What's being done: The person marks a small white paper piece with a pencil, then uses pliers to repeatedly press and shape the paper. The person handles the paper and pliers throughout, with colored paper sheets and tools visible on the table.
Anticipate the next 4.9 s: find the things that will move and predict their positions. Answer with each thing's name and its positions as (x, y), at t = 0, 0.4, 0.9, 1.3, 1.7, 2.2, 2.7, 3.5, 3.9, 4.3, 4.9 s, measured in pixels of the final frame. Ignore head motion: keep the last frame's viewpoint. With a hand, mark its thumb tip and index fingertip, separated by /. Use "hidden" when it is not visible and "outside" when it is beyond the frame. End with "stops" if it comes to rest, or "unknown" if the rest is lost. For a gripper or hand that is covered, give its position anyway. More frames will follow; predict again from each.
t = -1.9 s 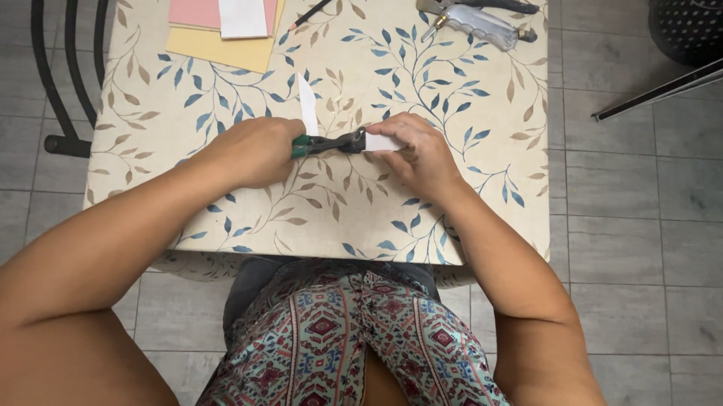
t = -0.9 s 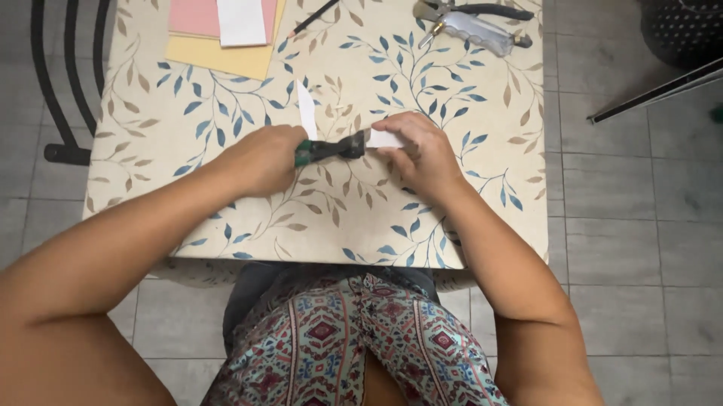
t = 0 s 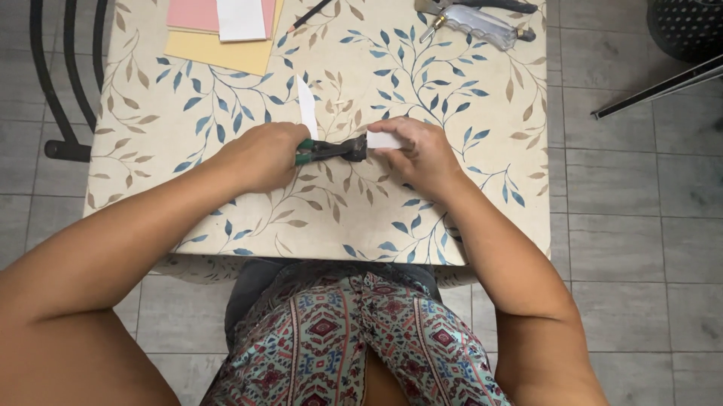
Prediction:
green-handled nipper pliers: (317, 151) (317, 150) (316, 151) (317, 147) (308, 138) (312, 124) (342, 130) (312, 121) (317, 142) (326, 146) (330, 148)
small white piece: (385, 140) (385, 140) (385, 140) (388, 135) (398, 132) (387, 147) (388, 147) (400, 114) (397, 113) (391, 119) (388, 118)
left hand: (276, 160)/(297, 148) (275, 159)/(295, 151) (278, 160)/(296, 151) (280, 160)/(293, 156) (279, 156)/(291, 143) (319, 178)/(336, 162) (351, 176)/(369, 157) (316, 160)/(331, 136) (270, 158)/(290, 136) (279, 152)/(302, 135) (285, 158)/(305, 139)
right hand: (378, 151)/(372, 128) (376, 151)/(372, 130) (375, 152)/(370, 131) (377, 149)/(374, 127) (380, 145)/(384, 111) (371, 167)/(371, 140) (378, 171)/(380, 109) (397, 125)/(390, 114) (391, 134)/(386, 119) (388, 142)/(385, 124) (389, 140)/(388, 128)

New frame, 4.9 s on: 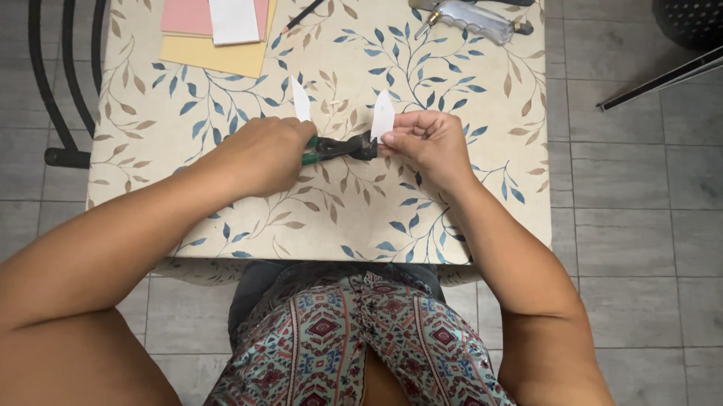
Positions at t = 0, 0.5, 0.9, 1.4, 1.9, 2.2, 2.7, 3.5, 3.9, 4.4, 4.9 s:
small white piece: (383, 117) (383, 118) (384, 118) (383, 117) (375, 121) (370, 127) stops
left hand: (280, 159)/(300, 140) (282, 159)/(301, 140) (282, 159)/(302, 138) (288, 154)/(304, 142) (290, 165)/(302, 149) (301, 171)/(301, 157) (294, 169)/(298, 151) stops
right hand: (384, 139)/(383, 127) (386, 140)/(386, 127) (385, 139)/(386, 126) (384, 136)/(385, 125) (378, 139)/(378, 129) (375, 143)/(374, 135) stops

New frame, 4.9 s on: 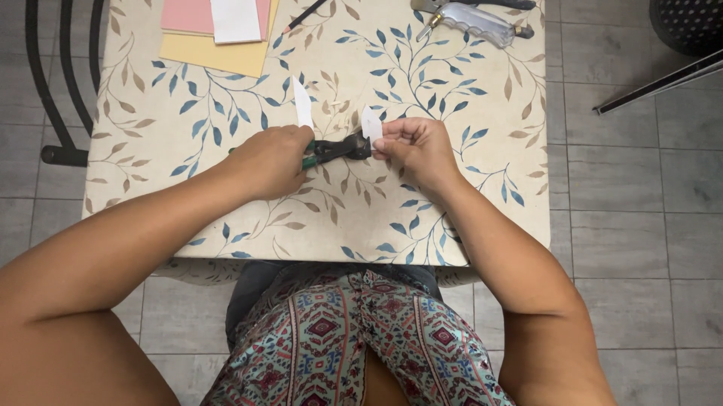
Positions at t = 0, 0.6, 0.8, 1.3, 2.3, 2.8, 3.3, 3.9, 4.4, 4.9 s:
green-handled nipper pliers: (321, 152) (323, 154) (320, 153) (317, 144) (320, 146) (322, 150) (320, 144) (320, 145) (320, 146) (306, 135)
left hand: (292, 169)/(301, 151) (301, 171)/(303, 155) (302, 172)/(302, 159) (299, 164)/(300, 144) (295, 166)/(302, 148) (297, 167)/(301, 155) (298, 164)/(301, 144) (300, 165)/(302, 144) (297, 163)/(301, 150) (287, 163)/(289, 144)
right hand: (377, 144)/(374, 134) (378, 146)/(375, 136) (377, 143)/(375, 132) (377, 141)/(375, 117) (376, 145)/(372, 122) stops

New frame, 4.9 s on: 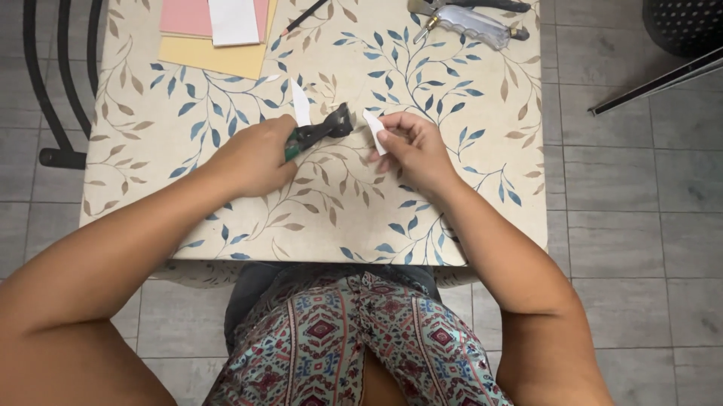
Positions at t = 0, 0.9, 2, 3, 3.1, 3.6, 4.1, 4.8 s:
green-handled nipper pliers: (305, 136) (317, 156) (320, 156) (318, 154) (317, 156) (322, 156) (323, 156) (319, 148)
left hand: (286, 164)/(288, 145) (294, 173)/(299, 149) (296, 172)/(303, 153) (299, 173)/(303, 148) (299, 176)/(303, 150) (303, 174)/(307, 153) (299, 174)/(305, 155) (300, 168)/(304, 149)
right hand: (377, 137)/(370, 128) (379, 148)/(370, 122) (382, 146)/(374, 117) (385, 136)/(386, 117) (383, 135)/(385, 116) (380, 139)/(380, 122) (383, 138)/(383, 120) (384, 134)/(386, 116)

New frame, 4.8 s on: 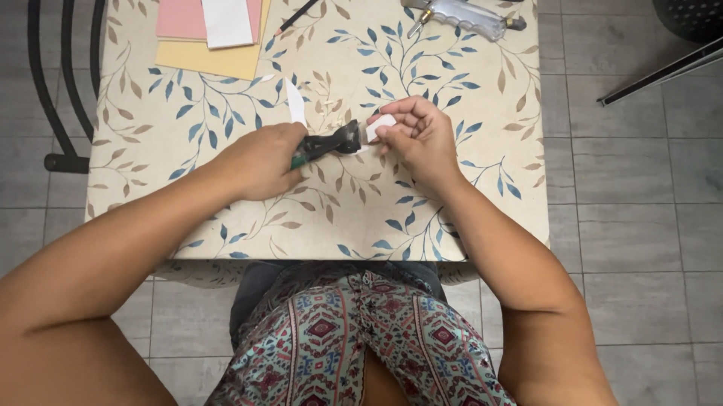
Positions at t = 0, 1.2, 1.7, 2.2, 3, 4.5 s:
green-handled nipper pliers: (313, 147) (316, 148) (289, 131) (160, 62) (161, 72) (300, 128)
small white piece: (381, 126) (378, 131) (382, 115) (405, 99) stops
long pointed white strip: (296, 105) (296, 105) (296, 105) (296, 105) (286, 109) (357, 124)
left hand: (294, 167)/(299, 148) (292, 167)/(298, 151) (276, 159)/(286, 135) (191, 110)/(199, 68) (203, 110)/(194, 77) (275, 144)/(286, 131)
right hand: (377, 130)/(378, 111) (374, 136)/(374, 118) (379, 131)/(387, 105) (403, 107)/(414, 88) (282, 131)/(310, 121) (356, 128)/(361, 112)

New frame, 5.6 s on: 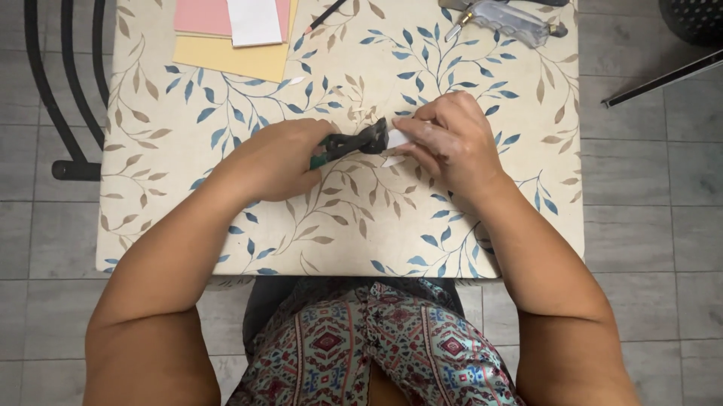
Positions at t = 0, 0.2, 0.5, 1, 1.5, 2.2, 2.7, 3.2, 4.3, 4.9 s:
green-handled nipper pliers: (337, 147) (338, 146) (338, 141) (335, 132) (337, 162) (347, 147) (253, 50) (325, 126) (332, 137) (334, 136)
long pointed white strip: (398, 138) (398, 137) (401, 133) (401, 130) (433, 134) (434, 147) (397, 131) (400, 132) (395, 139) (397, 137)
left hand: (310, 166)/(327, 139) (309, 164)/(326, 136) (306, 152)/(323, 128) (299, 141)/(319, 121) (317, 197)/(360, 197) (369, 205)/(316, 124) (290, 68)/(275, 59) (295, 144)/(315, 120) (310, 148)/(319, 137) (309, 146)/(317, 148)
right hand: (394, 140)/(399, 123) (398, 137)/(401, 122) (407, 127)/(407, 120) (407, 123)/(411, 118) (379, 152)/(375, 140) (381, 149)/(402, 163) (410, 148)/(412, 124) (398, 138)/(404, 117) (393, 141)/(396, 125) (394, 140)/(399, 123)

